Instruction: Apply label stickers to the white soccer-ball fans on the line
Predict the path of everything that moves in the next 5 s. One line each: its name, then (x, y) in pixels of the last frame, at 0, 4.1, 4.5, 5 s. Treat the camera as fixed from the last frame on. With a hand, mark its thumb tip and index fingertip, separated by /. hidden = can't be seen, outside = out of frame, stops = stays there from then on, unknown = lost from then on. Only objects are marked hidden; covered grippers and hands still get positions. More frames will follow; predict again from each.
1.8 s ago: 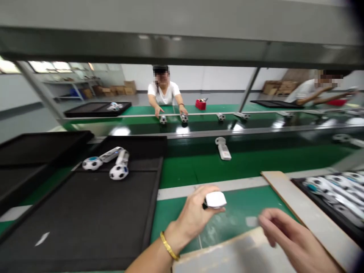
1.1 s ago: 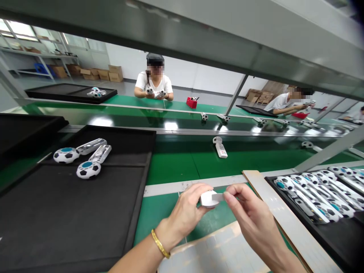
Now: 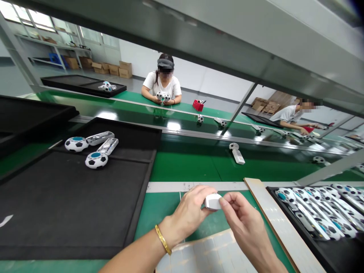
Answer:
white soccer-ball fan: (212, 201) (247, 155) stops
white soccer-ball fan: (102, 154) (132, 152) (191, 181) (187, 180)
stack of label sheets: (202, 255) (211, 265) (228, 253) (207, 267)
left hand: (219, 209)/(219, 196) (129, 140)/(141, 145) (197, 181)/(193, 171) (192, 177)/(178, 159)
right hand: (222, 199)/(224, 207) (235, 235)/(231, 241) (232, 234)/(234, 243) (240, 223)/(240, 235)

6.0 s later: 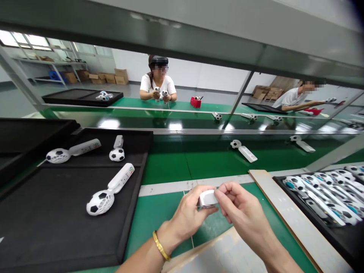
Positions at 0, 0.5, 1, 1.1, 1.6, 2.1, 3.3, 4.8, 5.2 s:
white soccer-ball fan: (206, 199) (210, 207) (210, 208) (210, 208) (210, 207) (210, 208) (208, 202) (216, 212) (217, 213)
small grey label sticker: (210, 199) (214, 210) (215, 211) (215, 211) (214, 211) (214, 211) (211, 203) (222, 216) (226, 217)
left hand: (217, 210)/(215, 190) (222, 217)/(222, 198) (222, 218)/(222, 199) (222, 218)/(222, 200) (222, 218)/(222, 199) (222, 218)/(222, 199) (217, 212)/(217, 194) (225, 221)/(227, 202) (228, 222)/(229, 206)
right hand: (216, 189)/(219, 200) (220, 200)/(225, 212) (221, 202)/(225, 213) (221, 202)/(225, 213) (221, 202)/(225, 213) (221, 203)/(225, 214) (217, 206)/(214, 199) (233, 227)/(235, 241) (234, 208)/(238, 220)

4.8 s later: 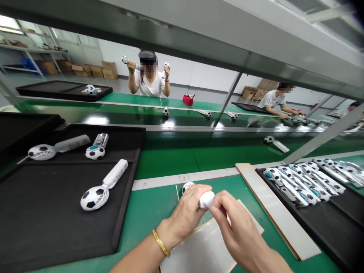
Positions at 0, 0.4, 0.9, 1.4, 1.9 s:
right hand: (217, 209)/(219, 220) (219, 193)/(222, 203) (214, 196)/(217, 205) stops

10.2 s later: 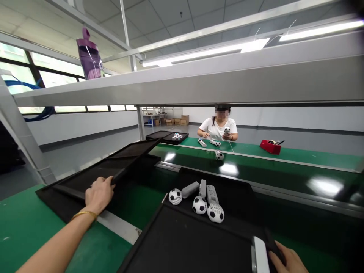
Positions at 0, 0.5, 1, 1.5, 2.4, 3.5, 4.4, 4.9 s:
white soccer-ball fan: (260, 256) (260, 256) (260, 256) (260, 256) (260, 256) outside outside hidden
black foam tray: (111, 167) (160, 160) (162, 161) (192, 147) stops
black foam tray: hidden hidden (199, 223) (198, 236) hidden (216, 233) (216, 233) (199, 232)
left hand: (115, 182)/(114, 178) (167, 172)/(166, 171) (166, 181)/(169, 173) (177, 269)/(180, 241) unknown

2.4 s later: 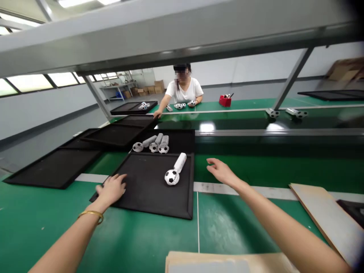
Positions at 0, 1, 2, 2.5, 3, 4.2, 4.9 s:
white soccer-ball fan: (176, 170) (207, 191) (211, 191) hidden hidden (197, 188) (100, 198)
black foam tray: hidden (170, 170) (170, 170) (156, 172) (133, 174) (145, 171) (170, 178)
small grey label sticker: hidden hidden hidden (193, 166) (176, 167) (208, 182) (201, 167)
stack of label sheets: (213, 265) outside hidden hidden hidden (228, 247) hidden
right hand: (208, 168)/(206, 164) outside/(249, 270) unknown

